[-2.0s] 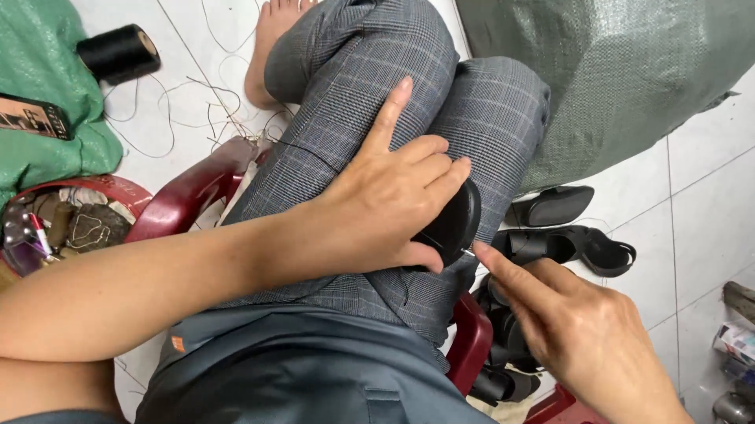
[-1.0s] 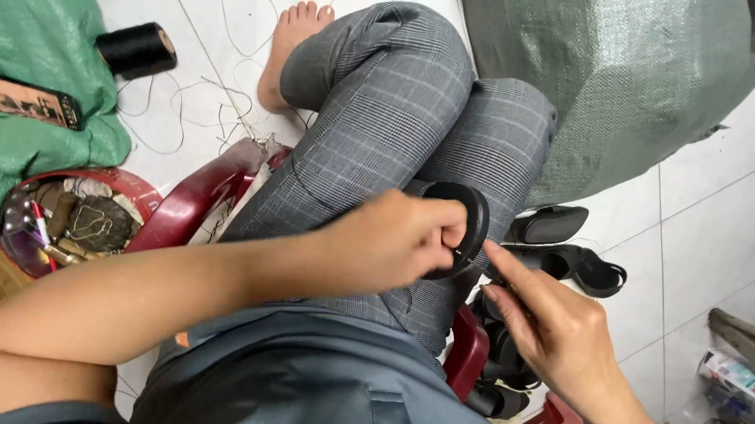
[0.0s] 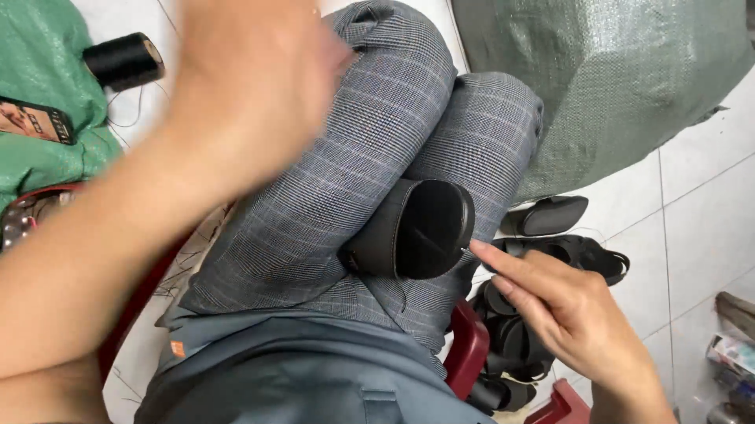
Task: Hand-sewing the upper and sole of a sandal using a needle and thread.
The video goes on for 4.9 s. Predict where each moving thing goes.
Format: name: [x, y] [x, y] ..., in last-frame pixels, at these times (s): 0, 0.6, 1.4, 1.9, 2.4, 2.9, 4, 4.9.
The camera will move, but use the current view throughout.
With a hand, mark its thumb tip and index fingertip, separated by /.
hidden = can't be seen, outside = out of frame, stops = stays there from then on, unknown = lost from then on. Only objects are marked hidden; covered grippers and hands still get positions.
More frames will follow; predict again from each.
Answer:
black slide sandal: [415, 230] [448, 222] [434, 209] [438, 232] [416, 231] [447, 225] [438, 220] [439, 226]
sewing awl with brass handle: [486, 263] [485, 259] [487, 268] [550, 296] [489, 255] [485, 251] [494, 255] [517, 215]
length of black sewing thread: [383, 194] [321, 149] [281, 177] [565, 266] [445, 208] [310, 142] [441, 237] [411, 186]
left hand: [380, 92]/[383, 34] [441, 275]/[457, 164] [443, 256]/[444, 254] [433, 291]/[465, 223] unknown
right hand: [501, 288]/[479, 244] [508, 296]/[481, 244] [481, 285]/[481, 238] [541, 286]/[528, 274] [510, 282]/[485, 239] [513, 285]/[482, 233] [514, 277]/[486, 225] [501, 210]/[497, 172]

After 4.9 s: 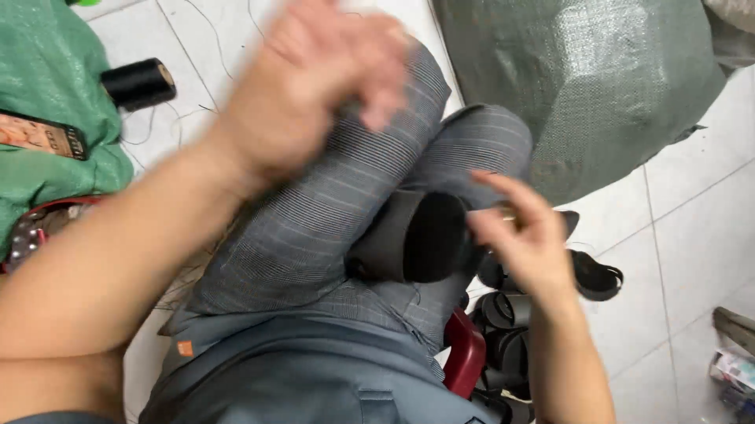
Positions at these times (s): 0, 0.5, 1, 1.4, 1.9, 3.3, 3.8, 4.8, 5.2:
black slide sandal: [415, 238] [415, 238] [415, 238] [452, 230] [450, 236] [451, 211] [433, 200] [455, 233] [447, 232]
sewing awl with brass handle: [505, 219] [511, 235] [512, 275] [488, 265] [481, 268] [506, 310] [675, 379] [474, 280] [468, 279]
length of black sewing thread: [407, 191] [470, 195] [384, 187] [316, 180] stops
left hand: [410, 68]/[395, 106] [342, 78]/[355, 35] unknown
right hand: [490, 214]/[486, 180] [478, 225]/[494, 195] [517, 294]/[504, 249] [509, 294]/[485, 249] [494, 293]/[478, 254] [505, 313]/[494, 278] [709, 373]/[689, 378] [498, 303]/[478, 267] [472, 297]/[467, 273]

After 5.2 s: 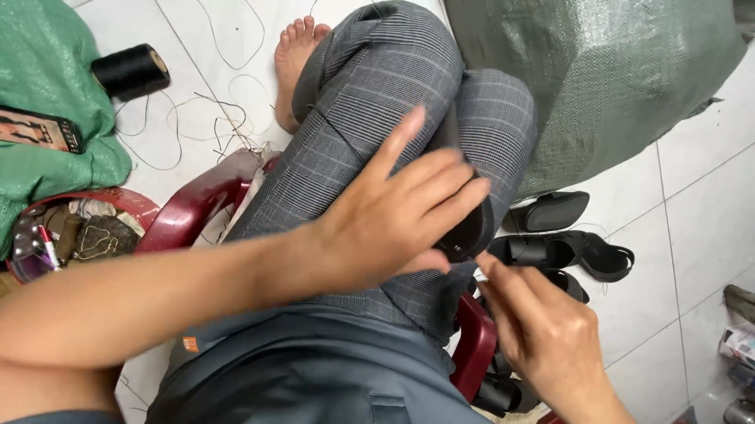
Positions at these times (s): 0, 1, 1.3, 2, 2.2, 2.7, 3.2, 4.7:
black slide sandal: [460, 218] [449, 210] [435, 231] [447, 230] [450, 229] [424, 205] [436, 205] [433, 200]
sewing awl with brass handle: [481, 266] [535, 335] [515, 319] [470, 283] [470, 279] [453, 288] [492, 310] [455, 284]
length of black sewing thread: [336, 135] [476, 286] [422, 253] [300, 178] [300, 178] [287, 193] [397, 301] [325, 157]
left hand: [445, 262]/[480, 191] [425, 294]/[468, 257] [421, 188]/[423, 185] [428, 286]/[477, 197] [430, 281]/[477, 194] [402, 276]/[390, 291] [411, 287]/[444, 248] [428, 277]/[436, 230]
right hand: [486, 285]/[481, 260] [584, 334]/[549, 330] [583, 310]/[572, 284] [487, 309]/[473, 273] [494, 307]/[476, 269] [462, 304]/[455, 278] [491, 318]/[482, 284] [466, 300]/[457, 274]

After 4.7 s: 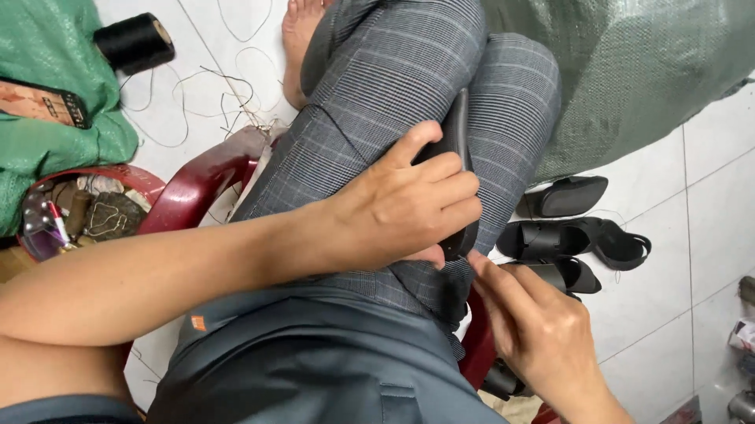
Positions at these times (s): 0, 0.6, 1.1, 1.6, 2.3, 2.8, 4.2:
black slide sandal: [451, 177] [444, 184] [450, 179] [441, 193] [442, 175] [428, 194] [432, 191]
sewing awl with brass handle: [472, 266] [485, 282] [561, 321] [486, 275] [465, 264] [449, 286] [453, 276]
length of black sewing thread: [336, 130] [296, 192] [515, 273] [413, 229] [328, 141] [304, 200] [308, 161]
left hand: [443, 258]/[454, 208] [442, 266]/[446, 250] [439, 287]/[471, 238] [388, 115]/[391, 74] [431, 269]/[439, 218] [420, 273]/[423, 265] [419, 278]/[419, 232]
right hand: [484, 283]/[475, 256] [487, 288]/[486, 255] [627, 306]/[580, 314] [499, 294]/[481, 253] [471, 286]/[466, 259] [455, 299]/[457, 267] [476, 303]/[455, 259]

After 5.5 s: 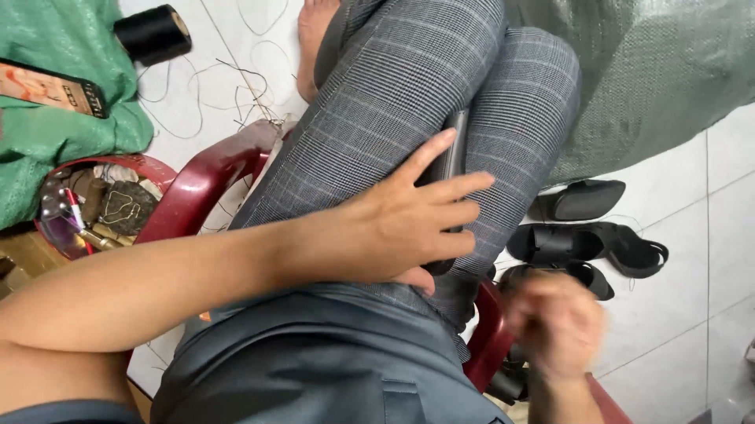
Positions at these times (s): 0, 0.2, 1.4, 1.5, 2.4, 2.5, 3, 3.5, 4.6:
black slide sandal: [444, 183] [430, 196] [430, 196] [430, 196] [426, 197] [425, 192] [424, 216] [418, 226] [424, 191]
sewing awl with brass handle: [537, 324] [716, 325] [442, 302] [442, 307] [505, 348] [624, 354] [441, 300] [432, 293] [437, 320]
length of black sewing thread: [490, 280] [465, 268] [304, 188] hidden hidden hidden [289, 183] stops
left hand: [424, 293]/[457, 244] [441, 288]/[476, 283] [392, 290]/[385, 290] [388, 322]/[379, 328] [396, 326]/[424, 271] [400, 328]/[425, 289] [397, 318]/[435, 182] [400, 306]/[456, 199] [384, 317]/[434, 245]
right hand: [566, 303]/[569, 299] [693, 301]/[666, 286] [453, 320]/[446, 299] [447, 327]/[440, 300] [528, 332]/[501, 346] [623, 333]/[578, 354] [460, 322]/[437, 282] [447, 312]/[430, 282] [447, 335]/[439, 305]

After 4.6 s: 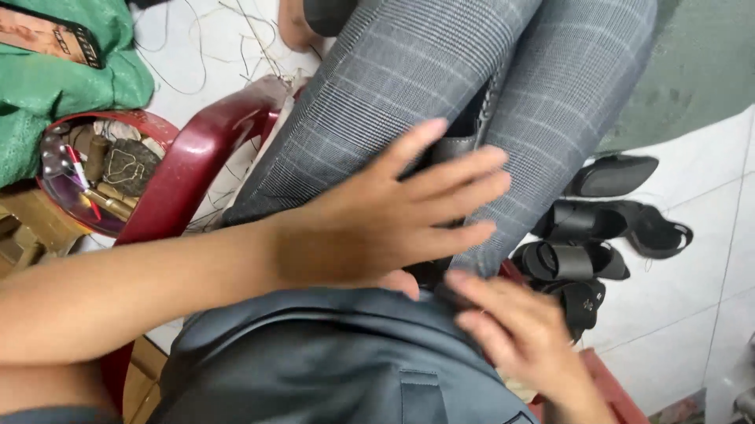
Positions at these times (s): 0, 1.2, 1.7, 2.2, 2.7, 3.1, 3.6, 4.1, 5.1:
black slide sandal: [458, 159] [446, 196] [439, 173] [452, 170] [455, 158] [452, 172] [439, 190] [436, 168] [443, 154]
sewing awl with brass handle: [460, 300] [461, 265] [465, 265] [493, 280] [668, 295] [470, 260] [457, 256] [469, 259] [586, 316]
length of black sewing thread: [303, 146] [303, 146] [321, 191] hidden hidden hidden [302, 136] [387, 281] hidden
left hand: [404, 295]/[466, 221] [428, 284]/[489, 146] [403, 285]/[398, 294] [404, 250]/[427, 235] [432, 296]/[437, 287] [423, 267]/[459, 101] [428, 271]/[482, 132] [397, 281]/[393, 292] [419, 303]/[449, 229]
right hand: [471, 316]/[464, 285] [485, 292]/[461, 253] [469, 283]/[466, 255] [504, 295]/[480, 252] [678, 302]/[631, 262] [493, 287]/[466, 241] [480, 280]/[459, 244] [472, 278]/[469, 246] [621, 302]/[576, 288]

